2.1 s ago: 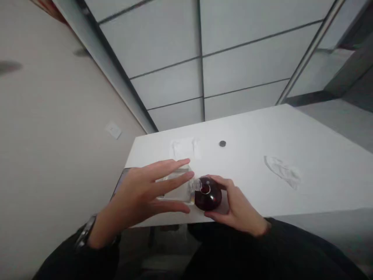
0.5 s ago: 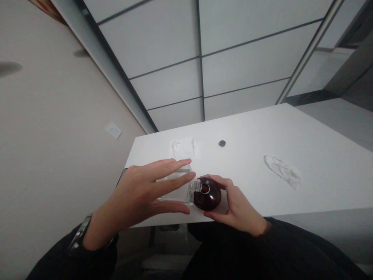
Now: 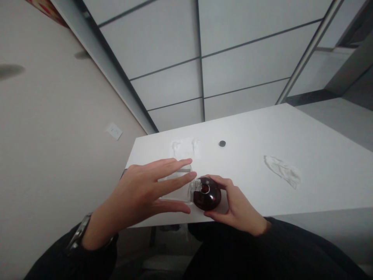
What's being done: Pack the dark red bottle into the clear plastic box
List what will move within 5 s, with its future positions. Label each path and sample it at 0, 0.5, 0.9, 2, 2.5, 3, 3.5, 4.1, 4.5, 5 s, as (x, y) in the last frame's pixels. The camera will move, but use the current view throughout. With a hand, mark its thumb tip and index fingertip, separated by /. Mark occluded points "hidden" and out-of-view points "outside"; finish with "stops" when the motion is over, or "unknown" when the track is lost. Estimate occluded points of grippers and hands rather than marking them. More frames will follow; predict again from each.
clear square bottle: (177, 187) (178, 187) (178, 187) (181, 187) (183, 187) (184, 186) (184, 186) (187, 186) (188, 186) (190, 186)
left hand: (188, 207)/(193, 177) (188, 207)/(195, 177) (191, 210)/(196, 177) (190, 206)/(199, 178) (193, 204)/(201, 177) (191, 205)/(201, 177) (192, 204)/(202, 178) (193, 205)/(203, 177) (194, 204)/(203, 178) (196, 199)/(204, 179)
right hand: (203, 212)/(205, 178) (204, 212)/(206, 178) (203, 212)/(206, 179) (204, 212)/(207, 179) (204, 212)/(207, 178) (204, 211)/(207, 178) (204, 211)/(207, 178) (203, 212)/(205, 178) (203, 212)/(205, 177) (237, 170)/(234, 164)

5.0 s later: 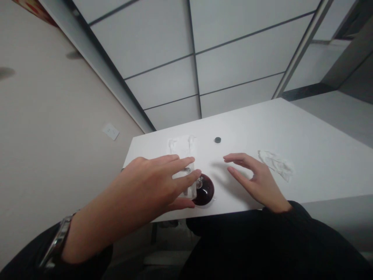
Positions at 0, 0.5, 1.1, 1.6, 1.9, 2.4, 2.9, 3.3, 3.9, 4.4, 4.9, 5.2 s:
clear square bottle: (182, 183) (183, 183) (184, 183) (183, 182) (183, 181) (183, 181) (184, 181) (185, 180) (186, 179) (187, 179) stops
crumpled white tissue: (277, 164) (271, 163) (223, 198) (219, 199) (218, 192) (218, 182) (216, 173) stops
right hand: (230, 166)/(227, 160) (274, 165)/(265, 163) (221, 203)/(215, 201) (215, 199)/(213, 193) (215, 189)/(216, 188) (221, 177)/(216, 172) (197, 205)/(202, 174) stops

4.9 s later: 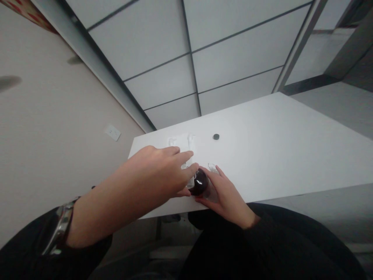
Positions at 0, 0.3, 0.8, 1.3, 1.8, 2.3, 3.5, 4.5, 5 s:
clear square bottle: (185, 173) (186, 173) hidden hidden hidden hidden hidden hidden (174, 173)
dark red bottle: (199, 184) (199, 184) (200, 185) (202, 185) (203, 186) (204, 186) (208, 188) (208, 190) (198, 184)
left hand: (183, 183)/(188, 172) (183, 181)/(188, 173) (182, 176)/(189, 172) (185, 175)/(192, 173) (184, 173)/(191, 174) (182, 171)/(189, 175) (190, 174)/(193, 177) (190, 173)/(191, 180) (179, 189)/(192, 167)

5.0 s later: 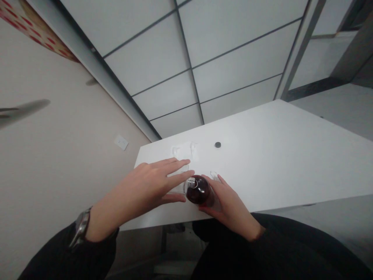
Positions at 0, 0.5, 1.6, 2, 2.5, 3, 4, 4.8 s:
clear square bottle: (176, 181) (157, 180) (156, 205) (147, 195) (160, 188) (162, 181) (166, 176) (166, 173)
dark red bottle: (199, 191) (192, 186) (183, 197) (184, 185) (195, 188) (196, 191) stops
left hand: (181, 197)/(193, 175) (161, 190)/(154, 163) (151, 217)/(150, 191) (142, 205)/(139, 185) (151, 196)/(148, 176) (157, 197)/(149, 168) (164, 197)/(161, 160) (164, 187)/(169, 156)
right hand: (199, 206)/(199, 178) (199, 197)/(200, 171) (218, 152)/(210, 156) (179, 194)/(179, 180) (187, 210)/(188, 174) (186, 209)/(188, 177) (187, 207)/(188, 176) (186, 205)/(187, 175)

